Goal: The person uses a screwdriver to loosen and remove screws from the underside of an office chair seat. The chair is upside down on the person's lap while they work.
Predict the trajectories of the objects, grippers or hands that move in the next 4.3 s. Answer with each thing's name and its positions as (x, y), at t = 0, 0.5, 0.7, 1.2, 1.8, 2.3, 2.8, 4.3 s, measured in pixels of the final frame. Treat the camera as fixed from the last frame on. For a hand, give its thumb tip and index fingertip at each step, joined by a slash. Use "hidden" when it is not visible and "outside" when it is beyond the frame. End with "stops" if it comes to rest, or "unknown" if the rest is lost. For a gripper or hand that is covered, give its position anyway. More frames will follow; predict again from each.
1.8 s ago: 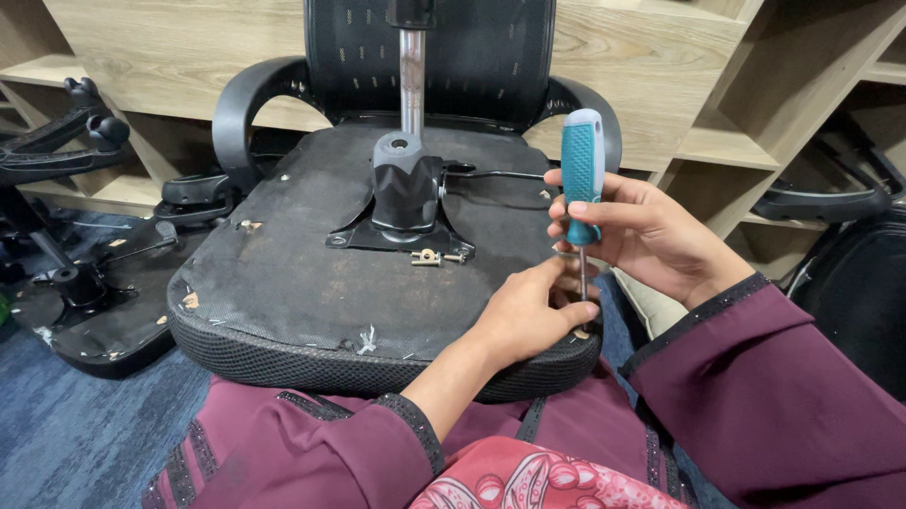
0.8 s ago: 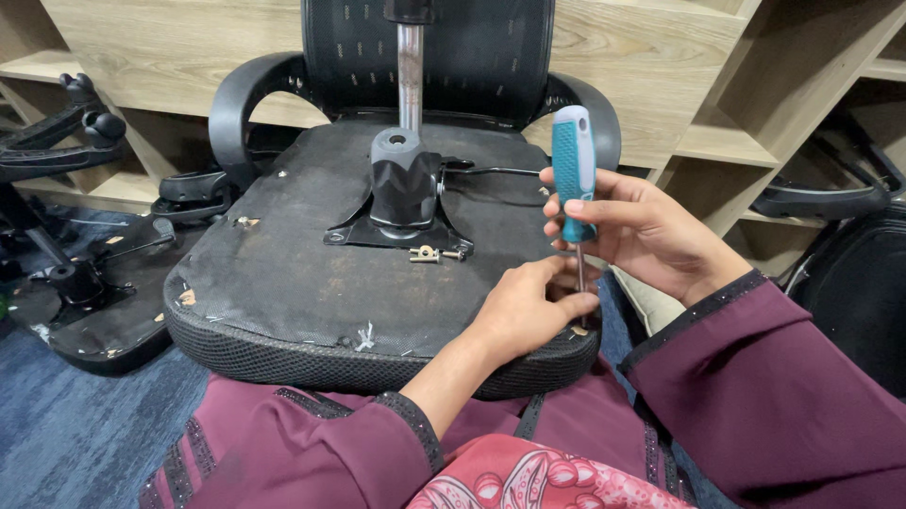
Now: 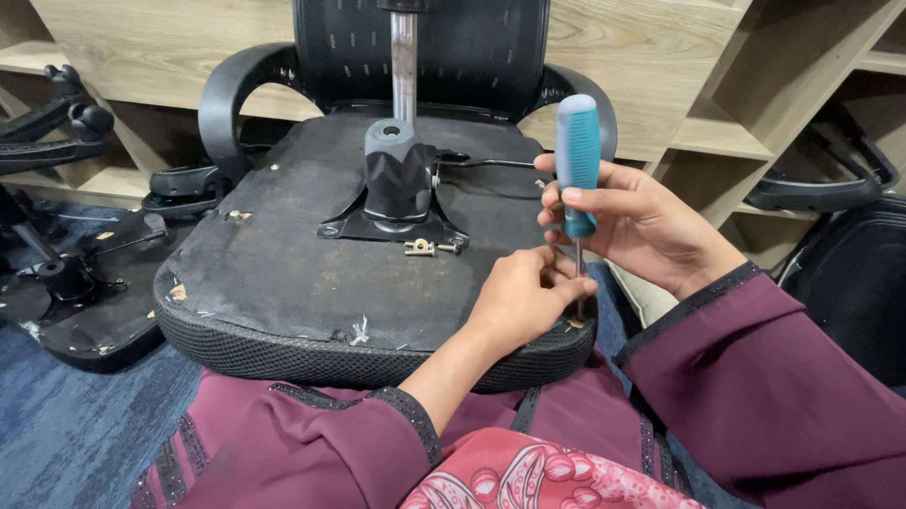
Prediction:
teal and grey screwdriver: (578, 195) (593, 195) (596, 194) (604, 194) (608, 193) (618, 192) (606, 190) (599, 172)
left hand: (584, 287)/(569, 286) (591, 300)/(572, 297) (597, 304)/(589, 292) (600, 311)/(597, 293) (592, 321)/(591, 297) stops
right hand: (576, 195)/(543, 168) (596, 179)/(560, 144) (601, 177)/(565, 142) (614, 172)/(577, 132) (668, 121)/(595, 140) (688, 102)/(601, 125) (646, 129)/(594, 121) (630, 135)/(594, 143)

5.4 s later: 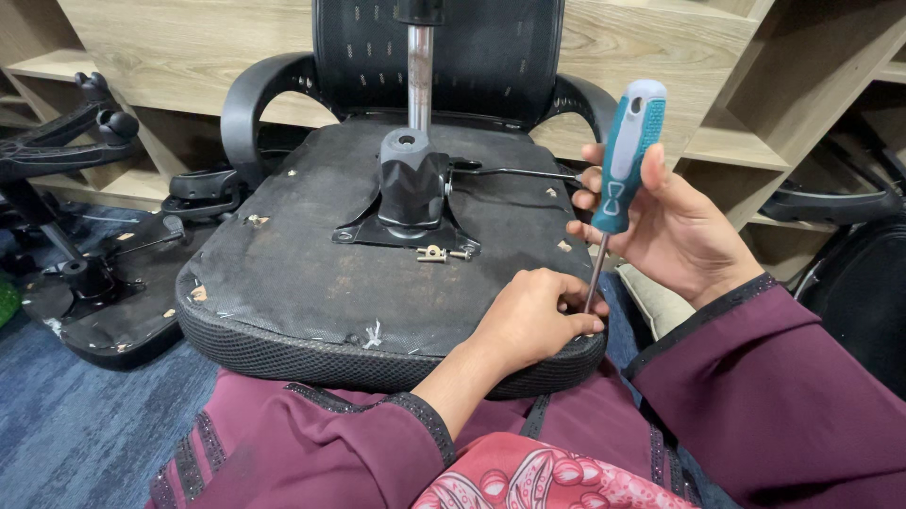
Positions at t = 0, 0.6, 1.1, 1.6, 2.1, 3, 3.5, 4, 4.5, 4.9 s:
teal and grey screwdriver: (619, 185) (612, 188) (606, 188) (609, 189) (608, 188) (591, 198) (589, 198) (598, 197) (600, 199) (607, 201)
right hand: (662, 148)/(586, 154) (640, 163)/(579, 150) (651, 149)/(577, 160) (640, 158)/(581, 152) (632, 165)/(580, 160) (597, 178)/(566, 168) (588, 189)/(565, 184) (607, 178)/(573, 189) (636, 157)/(578, 170) (645, 153)/(588, 173)

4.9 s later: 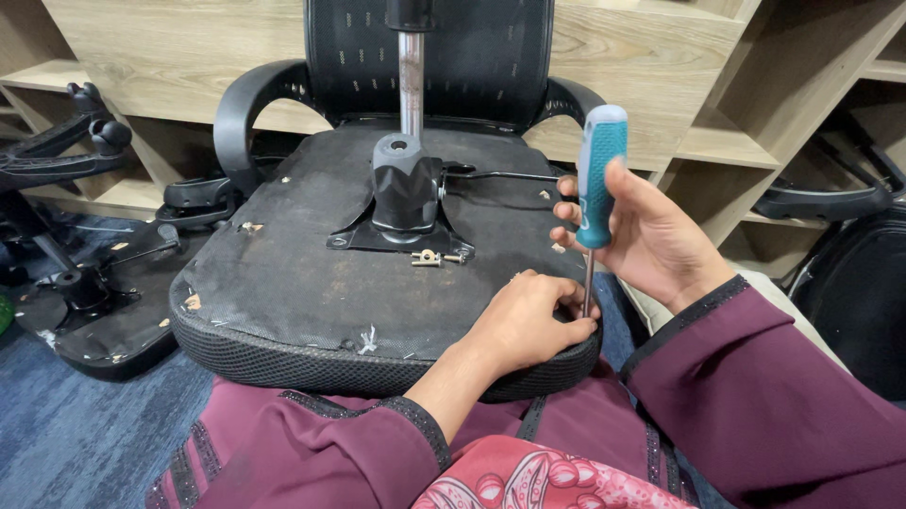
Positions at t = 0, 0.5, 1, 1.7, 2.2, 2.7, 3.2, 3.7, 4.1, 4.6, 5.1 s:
right hand: (632, 154)/(578, 175) (612, 167)/(591, 170) (633, 148)/(581, 178) (612, 162)/(583, 184) (621, 154)/(582, 184) (630, 146)/(572, 180) (625, 148)/(575, 177) (624, 152)/(558, 169) (625, 154)/(585, 177) (618, 156)/(584, 172) (624, 154)/(571, 170)

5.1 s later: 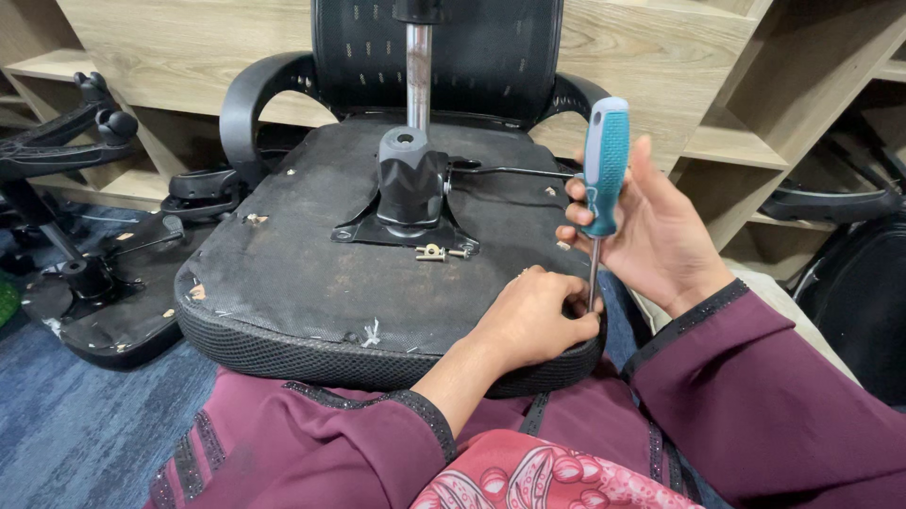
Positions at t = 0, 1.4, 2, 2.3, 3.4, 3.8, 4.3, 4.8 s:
right hand: (638, 149)/(582, 165) (634, 147)/(606, 159) (623, 158)/(594, 157) (641, 153)/(586, 156) (620, 159)/(581, 168) (648, 140)/(588, 165) (652, 140)/(581, 170) (642, 142)/(582, 172)

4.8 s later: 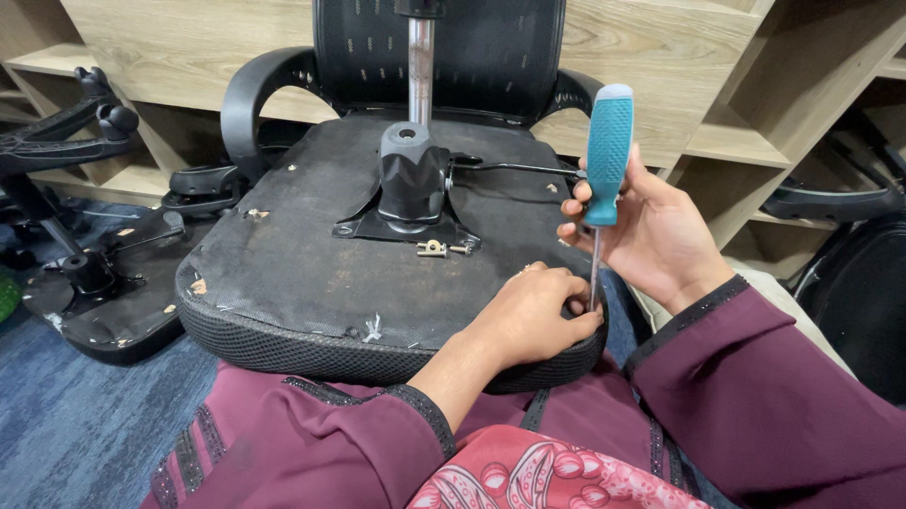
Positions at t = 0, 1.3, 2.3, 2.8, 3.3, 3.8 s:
right hand: (645, 137)/(585, 167) (625, 157)/(579, 156) (642, 138)/(581, 153) (639, 146)/(579, 161) (647, 134)/(585, 160) (650, 136)/(590, 160)

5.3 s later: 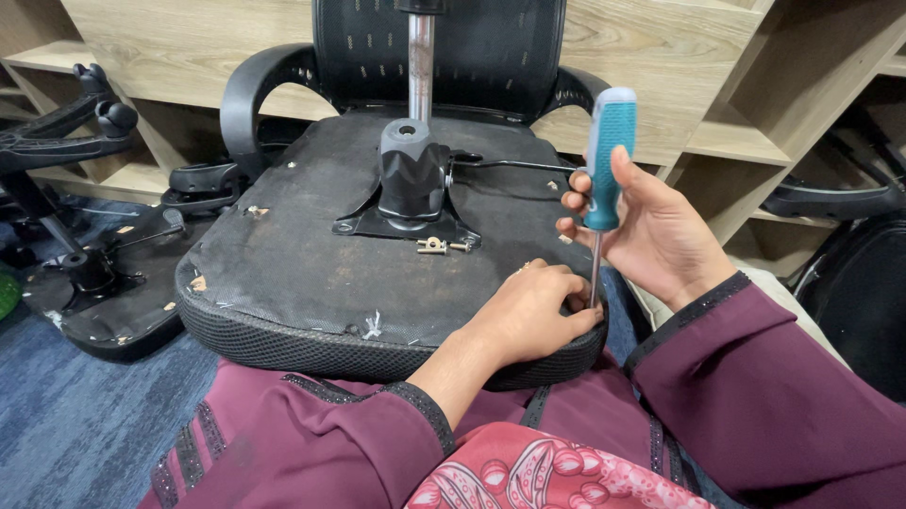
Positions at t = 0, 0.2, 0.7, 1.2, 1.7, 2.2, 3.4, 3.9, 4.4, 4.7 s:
right hand: (639, 141)/(589, 162) (642, 139)/(573, 156) (637, 139)/(572, 155) (638, 140)/(575, 154) (625, 154)/(588, 161) (641, 143)/(583, 162) (646, 141)/(576, 158) (657, 133)/(579, 154) (645, 138)/(575, 152) (653, 132)/(599, 153)

